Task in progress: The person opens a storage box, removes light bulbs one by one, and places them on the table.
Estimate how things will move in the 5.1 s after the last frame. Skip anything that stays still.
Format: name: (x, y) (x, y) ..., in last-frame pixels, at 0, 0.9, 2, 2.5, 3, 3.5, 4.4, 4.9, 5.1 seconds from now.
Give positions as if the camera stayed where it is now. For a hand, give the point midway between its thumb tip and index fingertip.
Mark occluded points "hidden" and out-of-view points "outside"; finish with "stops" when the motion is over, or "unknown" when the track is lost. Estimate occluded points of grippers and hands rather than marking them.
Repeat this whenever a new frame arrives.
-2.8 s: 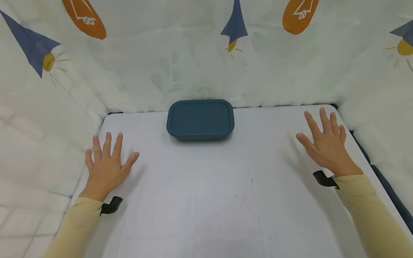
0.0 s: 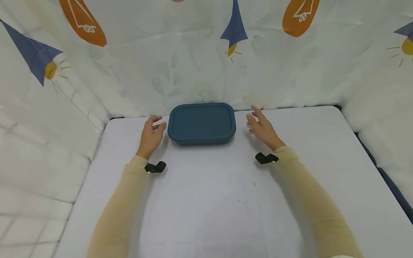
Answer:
dark blue storage box: (202, 130) (202, 130) (202, 134) (203, 139) (203, 146) (204, 154) (206, 165) (208, 173) (208, 174)
dark blue box lid: (202, 122) (202, 122) (201, 125) (202, 132) (203, 139) (204, 147) (206, 160) (208, 168) (208, 168)
left hand: (154, 119) (161, 123) (161, 128) (161, 134) (159, 140) (158, 147) (157, 159) (158, 167) (159, 167)
right hand: (244, 109) (231, 118) (229, 121) (230, 128) (232, 132) (235, 141) (240, 158) (243, 167) (243, 167)

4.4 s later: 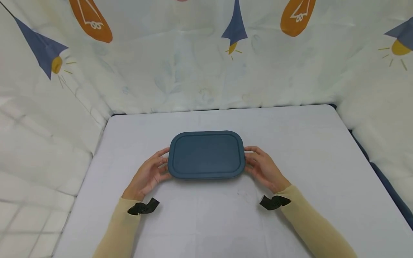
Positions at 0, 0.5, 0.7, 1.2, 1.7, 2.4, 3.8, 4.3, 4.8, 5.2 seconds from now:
dark blue storage box: (206, 159) (208, 166) stops
dark blue box lid: (206, 154) (208, 161) stops
left hand: (159, 153) (160, 160) (161, 161) (161, 167) (159, 159) (159, 147) (161, 154) stops
right hand: (240, 153) (243, 160) (242, 161) (240, 162) (242, 158) (242, 144) (239, 153) stops

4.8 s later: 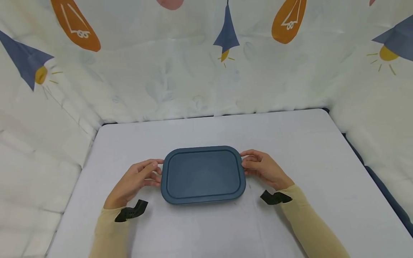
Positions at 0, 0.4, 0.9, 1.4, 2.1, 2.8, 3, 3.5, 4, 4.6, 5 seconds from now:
dark blue box lid: (203, 174) (204, 174) (204, 173) (204, 172) (205, 171) (205, 167) (203, 162) (201, 157) (201, 153) (202, 141) (201, 138)
left hand: (153, 165) (155, 167) (156, 168) (156, 166) (154, 164) (154, 164) (153, 161) (152, 157) (152, 152) (155, 139) (155, 135)
right hand: (236, 161) (236, 162) (237, 160) (237, 158) (237, 158) (236, 153) (235, 148) (233, 145) (233, 143) (233, 133) (231, 129)

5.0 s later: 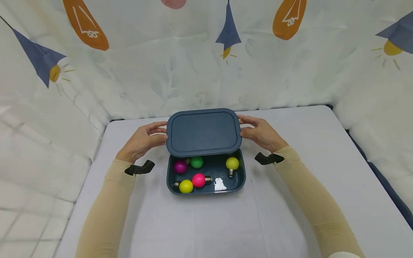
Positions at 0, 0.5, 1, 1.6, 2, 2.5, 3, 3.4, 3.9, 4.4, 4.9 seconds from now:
dark blue box lid: (204, 133) (203, 131) (203, 124) (202, 123) (202, 126) (203, 129) stops
left hand: (160, 130) (160, 129) (161, 121) (163, 122) (165, 125) (164, 124) (163, 121) (159, 123) (152, 131) (158, 144) (164, 150)
right hand: (233, 124) (232, 122) (229, 117) (226, 115) (226, 119) (225, 119) (225, 119) (227, 121) (233, 123) (230, 134) (214, 152)

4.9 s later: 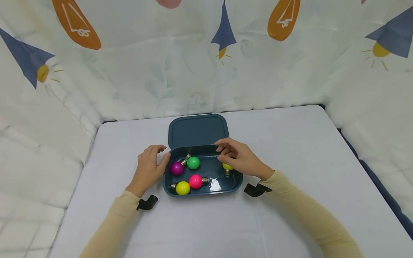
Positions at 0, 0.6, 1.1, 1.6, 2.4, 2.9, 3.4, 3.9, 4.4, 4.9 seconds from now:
left hand: (159, 152) (165, 153) (160, 159) stops
right hand: (211, 153) (194, 162) (190, 168) (190, 175) (189, 180) (190, 185) (190, 187) (191, 188) (191, 184) (190, 182)

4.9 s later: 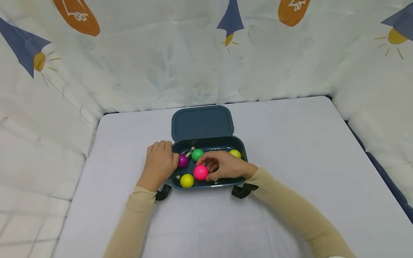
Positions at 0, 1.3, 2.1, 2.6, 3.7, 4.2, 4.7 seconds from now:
pink light bulb: (201, 172) (205, 158) (219, 148) (230, 141) (255, 125) (258, 125) (258, 128)
right hand: (195, 174) (198, 160) (213, 150) (225, 142) (250, 126) (252, 127) (253, 129)

